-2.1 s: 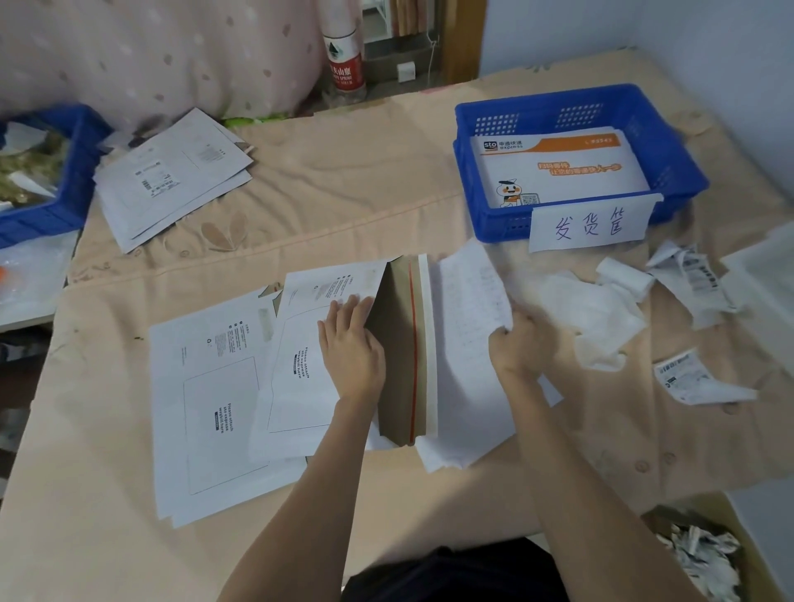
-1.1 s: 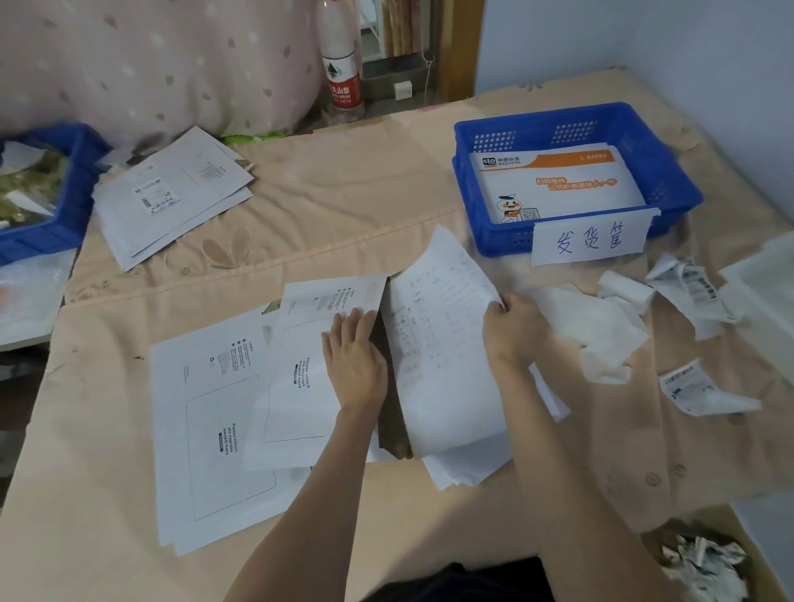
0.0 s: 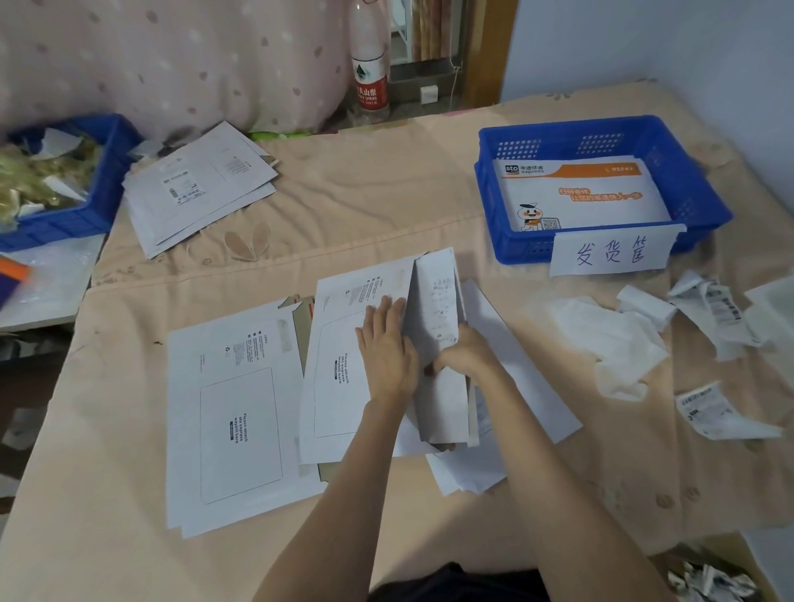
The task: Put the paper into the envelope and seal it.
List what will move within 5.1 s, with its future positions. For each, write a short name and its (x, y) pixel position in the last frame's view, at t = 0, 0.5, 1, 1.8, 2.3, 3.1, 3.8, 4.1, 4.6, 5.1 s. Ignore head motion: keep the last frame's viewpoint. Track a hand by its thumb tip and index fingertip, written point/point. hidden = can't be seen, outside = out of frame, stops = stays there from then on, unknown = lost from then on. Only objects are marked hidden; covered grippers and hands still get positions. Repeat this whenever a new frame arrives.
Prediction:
white cardboard envelope: (378, 357) (391, 353) (393, 353) (408, 348) (401, 333) (458, 366) (461, 374) (463, 376) stops
handwritten paper sheet: (434, 341) (427, 326) (425, 321) hidden hidden hidden hidden hidden hidden hidden
left hand: (396, 344)/(398, 301) (410, 339)/(410, 298) (412, 336)/(411, 295) (428, 300)/(423, 297) (417, 265)/(380, 234) (380, 316)/(368, 324) (420, 336)/(405, 317) (416, 338)/(404, 318) (412, 340)/(403, 335) (413, 339)/(404, 323)
right hand: (428, 372)/(433, 337) (434, 339)/(426, 349) (433, 338)/(424, 346) (483, 334)/(470, 331) (481, 298)/(484, 292) (532, 337)/(553, 326) (459, 333)/(455, 315) (455, 331)/(457, 323) (456, 326)/(468, 325) (493, 324)/(496, 315)

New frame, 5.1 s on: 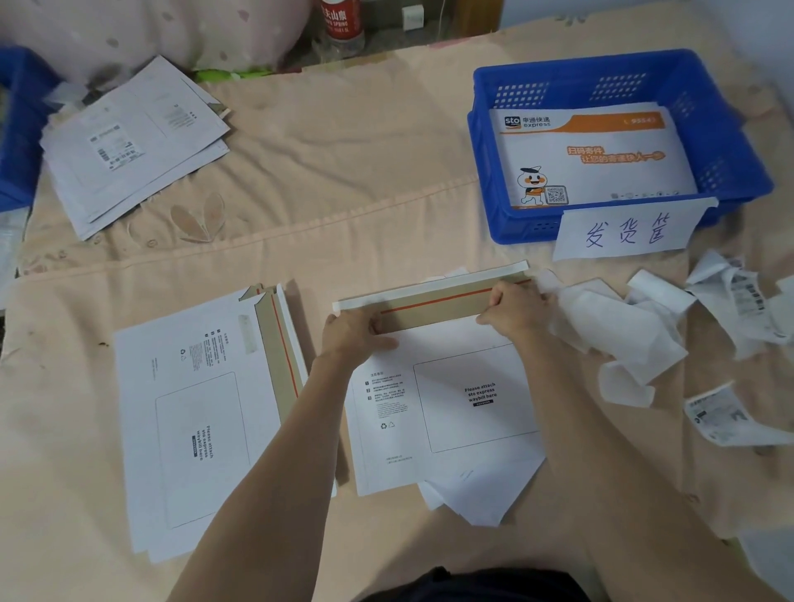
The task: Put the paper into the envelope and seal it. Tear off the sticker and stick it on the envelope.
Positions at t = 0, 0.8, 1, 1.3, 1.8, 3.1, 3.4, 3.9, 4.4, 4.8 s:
white cardboard envelope: (452, 382) (465, 386) (469, 391) (466, 390) (466, 389) (448, 386) stops
left hand: (395, 338)/(384, 320) (385, 377)/(345, 351) (386, 381)/(357, 349) (383, 383)/(374, 362) (381, 382)/(375, 363) (502, 340)/(498, 319) (616, 345)/(618, 340) (719, 399)/(702, 379) (729, 399)/(721, 392) (708, 403)/(699, 400)
right hand: (486, 317)/(490, 307) (413, 333)/(388, 319) (414, 376)/(392, 343) (399, 396)/(386, 365) (391, 395)/(386, 368) (523, 336)/(518, 307) (641, 344)/(635, 331) (742, 441)/(742, 439) (747, 393)/(732, 399) (718, 397)/(719, 403)

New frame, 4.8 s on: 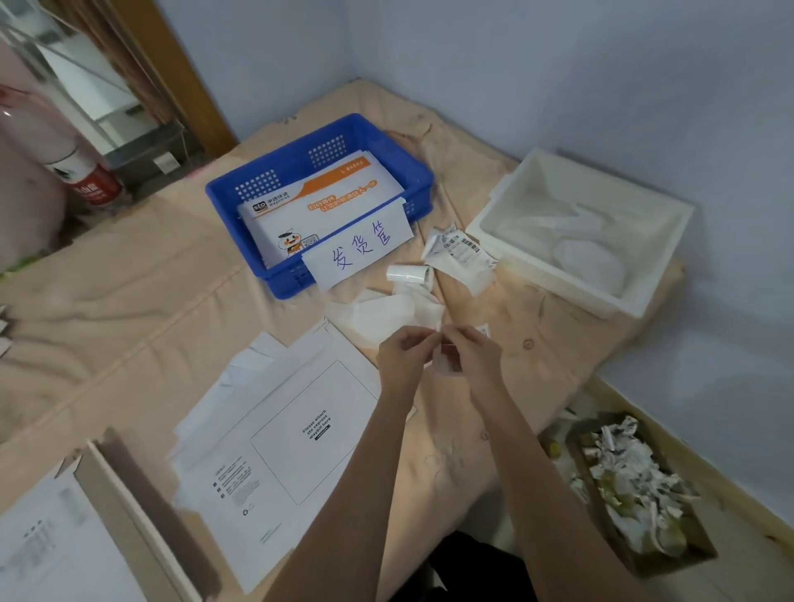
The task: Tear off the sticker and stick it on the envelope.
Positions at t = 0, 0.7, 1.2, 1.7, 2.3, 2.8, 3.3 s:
barcode shipping sticker: (459, 345) (450, 345) (445, 344) (438, 334) (441, 336) (434, 336) (424, 337)
left hand: (438, 337)/(435, 338) (418, 340)/(424, 344) (413, 341)/(421, 343) (402, 330)/(407, 336) (406, 334)/(409, 344) (393, 325)/(395, 336) (388, 329)/(392, 340)
right hand: (444, 329)/(441, 334) (429, 332)/(426, 333) (440, 337)/(432, 346) (413, 344)/(411, 350) (417, 341)/(417, 349) (414, 328)/(408, 357) (425, 347)/(409, 348)

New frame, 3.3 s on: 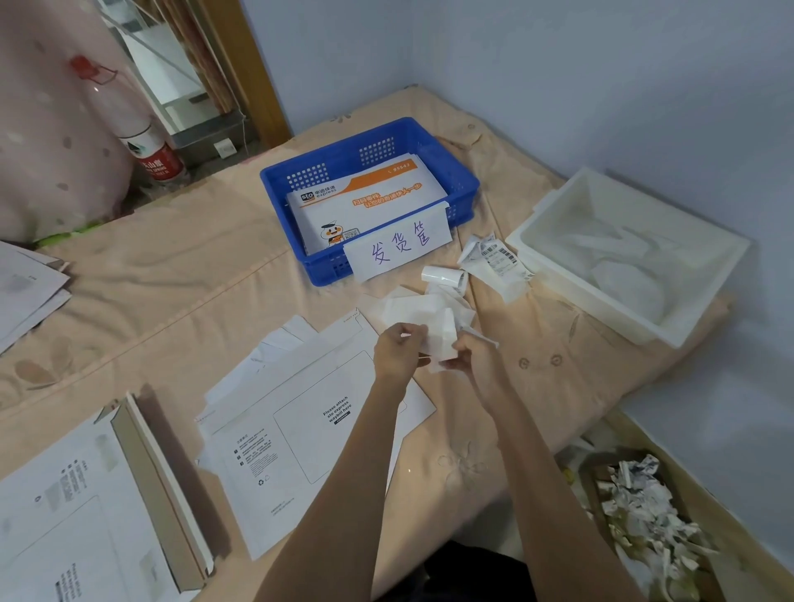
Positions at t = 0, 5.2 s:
barcode shipping sticker: (454, 338) (436, 333)
white sticker backing paper: (434, 335) (416, 332)

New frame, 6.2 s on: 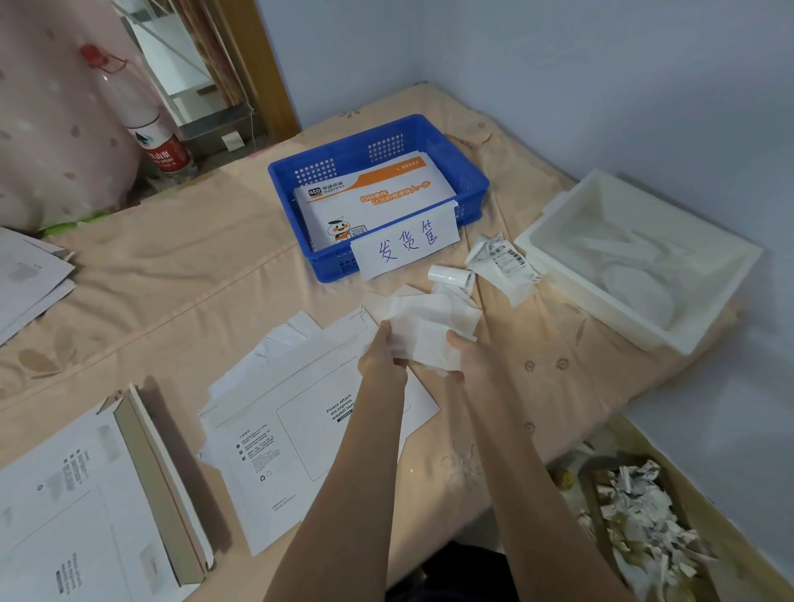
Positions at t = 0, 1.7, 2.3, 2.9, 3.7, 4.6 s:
barcode shipping sticker: (437, 345) (503, 321) (361, 365) (338, 396) stops
white sticker backing paper: (404, 335) (445, 331) (429, 328) stops
left hand: (398, 320)/(395, 331) (449, 314)/(459, 336) (352, 362)/(355, 363) (324, 397)/(324, 407) (311, 385)/(308, 398) (307, 384)/(304, 395)
right hand: (446, 332)/(453, 325) (509, 302)/(515, 302) (344, 396)/(350, 368) (343, 390)/(340, 379) (336, 375)/(344, 371) (334, 367)/(343, 367)

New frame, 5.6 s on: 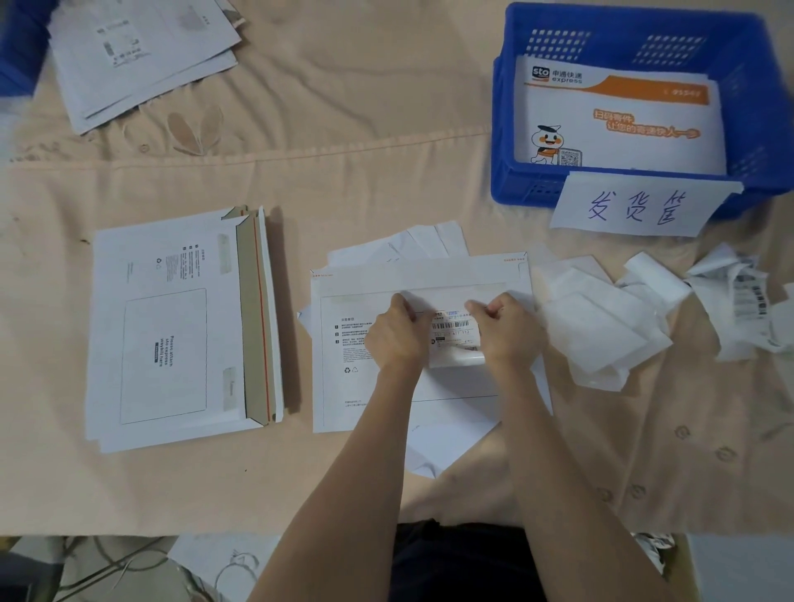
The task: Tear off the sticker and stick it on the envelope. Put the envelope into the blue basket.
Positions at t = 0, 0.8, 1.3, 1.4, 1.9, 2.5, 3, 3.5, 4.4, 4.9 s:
white cardboard envelope: (427, 340) (427, 340) (427, 340) (427, 340) (427, 340) (427, 340) (427, 340) (427, 340) (416, 347) (432, 285)
barcode shipping sticker: (454, 336) (453, 345) (457, 356) (457, 357) (457, 358) (457, 359) (457, 353) (457, 358) (463, 358) hidden
left hand: (425, 308)/(407, 314) (439, 373)/(435, 391) (445, 399)/(438, 401) (445, 402)/(440, 404) (432, 396)/(429, 407) (435, 394)/(423, 400) (454, 390)/(437, 315) (430, 369)/(431, 316) (503, 271)/(479, 264) (405, 204)/(427, 203)
right hand: (472, 299)/(486, 316) (462, 365)/(477, 369) (469, 389)/(484, 401) (468, 390)/(485, 403) (472, 381)/(503, 403) (488, 396)/(504, 402) (482, 368)/(472, 313) (532, 359)/(541, 321) unknown

